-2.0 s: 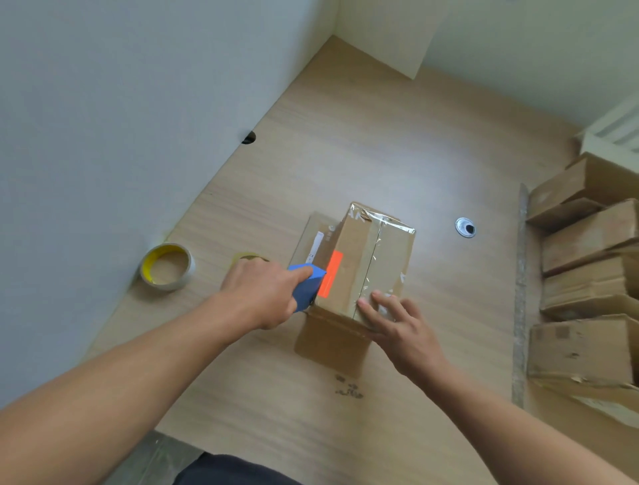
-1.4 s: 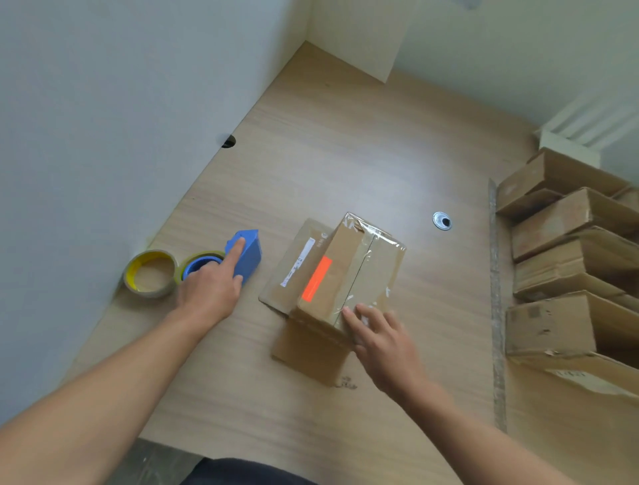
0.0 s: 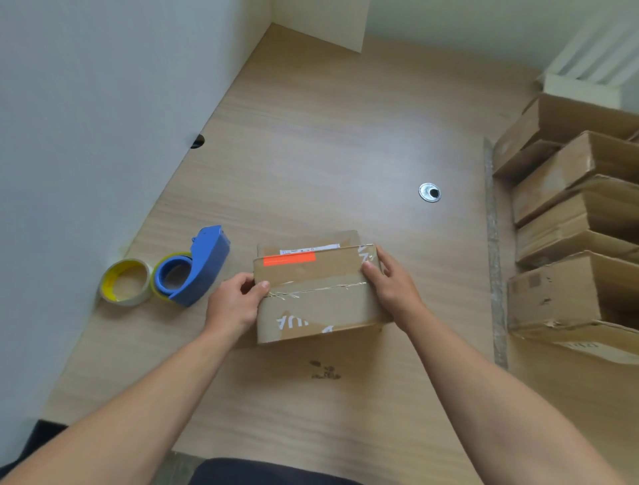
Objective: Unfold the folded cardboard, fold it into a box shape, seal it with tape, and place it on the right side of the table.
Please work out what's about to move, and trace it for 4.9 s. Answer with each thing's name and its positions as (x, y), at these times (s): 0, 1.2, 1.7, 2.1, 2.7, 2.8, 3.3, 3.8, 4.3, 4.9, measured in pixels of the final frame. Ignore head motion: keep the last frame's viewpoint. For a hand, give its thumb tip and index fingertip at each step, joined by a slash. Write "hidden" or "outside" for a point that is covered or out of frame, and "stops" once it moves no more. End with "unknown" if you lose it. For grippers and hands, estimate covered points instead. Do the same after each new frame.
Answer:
cardboard box with red label: (321, 292) (317, 294) (314, 301) (315, 303) (315, 301) (314, 303) (312, 300) (314, 301) (328, 293) (341, 273)
left hand: (263, 280)/(262, 288) (264, 249)/(260, 253) (283, 280)/(270, 275) (296, 297)/(263, 271) (261, 287)/(258, 274) (256, 293)/(247, 281) (248, 322)/(248, 311) (246, 317)/(244, 335) (267, 287)/(259, 278) (266, 272)/(276, 242)
right hand: (361, 261)/(368, 246) (361, 264)/(383, 247) (352, 291)/(383, 272) (345, 297)/(388, 272) (374, 317)/(391, 300) (372, 332)/(384, 313) (368, 344)/(375, 328) (368, 339)/(372, 331) (387, 321)/(383, 302) (414, 297)/(410, 283)

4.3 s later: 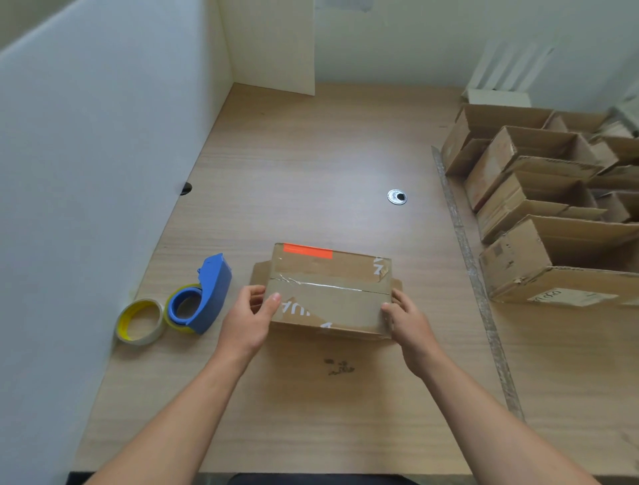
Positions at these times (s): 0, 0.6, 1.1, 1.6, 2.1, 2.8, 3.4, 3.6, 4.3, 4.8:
cardboard box with red label: (329, 289) (337, 266) (323, 285) (322, 298) (327, 295) (328, 284) (327, 282) (327, 282) (323, 283) (317, 279)
left hand: (276, 292)/(266, 288) (276, 271)/(277, 251) (278, 301)/(268, 283) (277, 305)/(249, 259) (270, 311)/(262, 267) (290, 320)/(267, 261) (288, 298)/(270, 291) (287, 301)/(265, 295) (287, 316)/(261, 270) (273, 289)/(267, 282)
right hand: (383, 304)/(377, 289) (401, 276)/(396, 265) (402, 272)/(388, 267) (357, 268)/(352, 248) (359, 243)/(364, 243) (379, 248)/(374, 235) (381, 247)/(373, 234) (382, 246)/(375, 234) (409, 280)/(401, 270) (352, 311)/(373, 283)

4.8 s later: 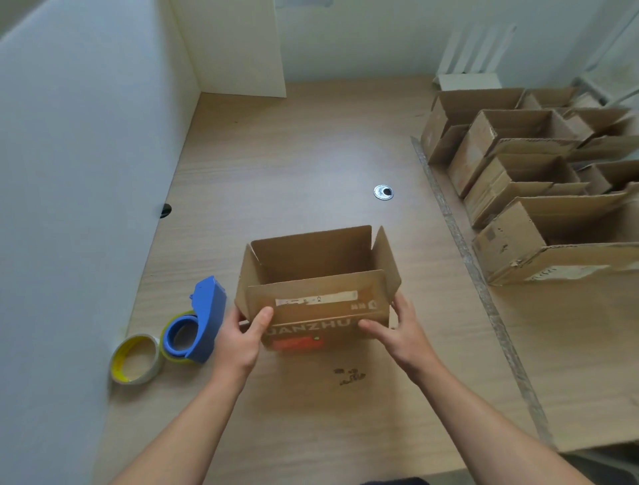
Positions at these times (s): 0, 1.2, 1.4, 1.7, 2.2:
cardboard box with red label: (316, 291) (532, 332) (607, 356) outside outside
left hand: (273, 307)/(265, 301) (411, 322)/(413, 279) (471, 330)/(465, 294) (567, 343)/(552, 308) outside/(617, 317)
right hand: (357, 320)/(373, 287) (580, 378)/(621, 356) outside outside outside

